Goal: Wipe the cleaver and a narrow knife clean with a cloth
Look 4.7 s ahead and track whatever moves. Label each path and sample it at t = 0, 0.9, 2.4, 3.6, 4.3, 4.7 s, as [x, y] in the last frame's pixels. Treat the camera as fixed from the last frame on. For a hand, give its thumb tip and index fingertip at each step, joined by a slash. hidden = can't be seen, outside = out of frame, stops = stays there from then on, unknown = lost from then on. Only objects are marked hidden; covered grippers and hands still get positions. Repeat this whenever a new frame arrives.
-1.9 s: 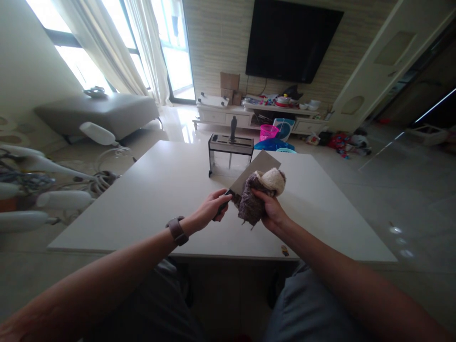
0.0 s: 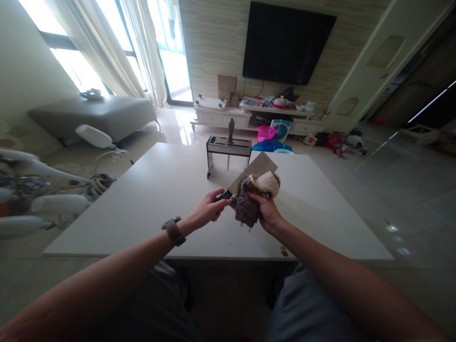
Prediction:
left hand: [233, 200]/[226, 201] [233, 201]/[226, 201] [234, 206]/[231, 196] [234, 206]/[229, 197] [233, 204]/[227, 200] [238, 211]/[234, 203]

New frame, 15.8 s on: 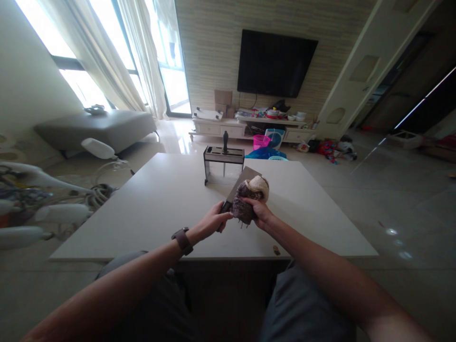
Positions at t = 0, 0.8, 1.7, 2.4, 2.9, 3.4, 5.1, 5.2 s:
steel cleaver with black handle: [240, 181] [244, 183] [242, 182] [247, 192] [237, 206] [237, 195] [247, 189] [244, 191]
brown and cream cloth: [249, 198] [260, 188] [260, 185] [270, 182] [266, 191] [272, 181] [281, 178] [278, 180]
left hand: [233, 215]/[230, 211] [236, 214]/[232, 209] [233, 212]/[230, 207] [238, 218]/[234, 211] [223, 215]/[222, 212] [214, 201]/[209, 205] [243, 223]/[237, 225] [240, 225]/[232, 226]
right hand: [240, 199]/[241, 195] [252, 188]/[256, 182] [251, 187]/[256, 180] [261, 182]/[262, 178] [260, 196]/[258, 188] [266, 184]/[265, 178] [271, 177]/[272, 174] [270, 177]/[270, 175]

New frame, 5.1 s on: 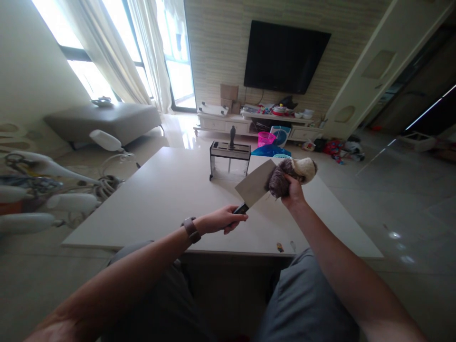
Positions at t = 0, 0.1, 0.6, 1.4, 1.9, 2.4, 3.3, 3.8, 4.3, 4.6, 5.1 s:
steel cleaver with black handle: [254, 185] [251, 187] [251, 186] [242, 193] [241, 179] [250, 189] [214, 167] [205, 166] [225, 172] [236, 176] [246, 170]
brown and cream cloth: [289, 176] [285, 177] [284, 173] [278, 177] [256, 189] [284, 177] [249, 191] [240, 193] [243, 199] [247, 201] [245, 226]
left hand: [250, 218]/[243, 220] [247, 220]/[238, 221] [243, 216]/[227, 219] [223, 211]/[216, 213] [238, 211]/[233, 217] [238, 218]/[232, 219] [234, 192]/[231, 198] [235, 200]/[229, 197] [235, 207]/[233, 210] [236, 212]/[238, 213] [244, 214]/[238, 205]
right hand: [279, 174]/[279, 171] [277, 174]/[277, 172] [274, 175]/[277, 170] [268, 181]/[271, 173] [247, 189]/[250, 183] [274, 174]/[278, 170] [260, 192]/[252, 189] [253, 189]/[251, 184] [230, 206]/[230, 204] [229, 207]/[234, 209] [238, 197]/[240, 196]

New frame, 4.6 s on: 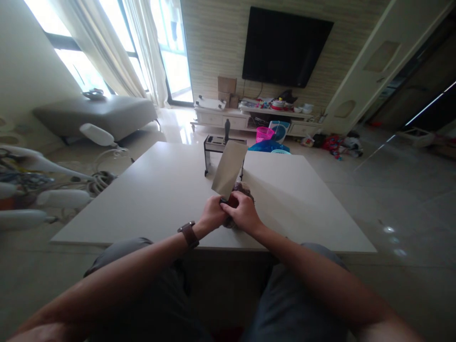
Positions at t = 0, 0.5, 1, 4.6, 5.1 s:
steel cleaver with black handle: [229, 171] [239, 165] [250, 153] [211, 185] [209, 161]
brown and cream cloth: [240, 198] [238, 222] [222, 186] [178, 163] [205, 179]
left hand: [229, 209]/[231, 209] [237, 211]/[232, 201] [214, 184]/[203, 172] [178, 151]/[187, 148] [207, 169]/[210, 168]
right hand: [222, 203]/[227, 205] [231, 193]/[233, 192] [257, 174]/[257, 175] [224, 202]/[229, 206] [223, 199]/[229, 203]

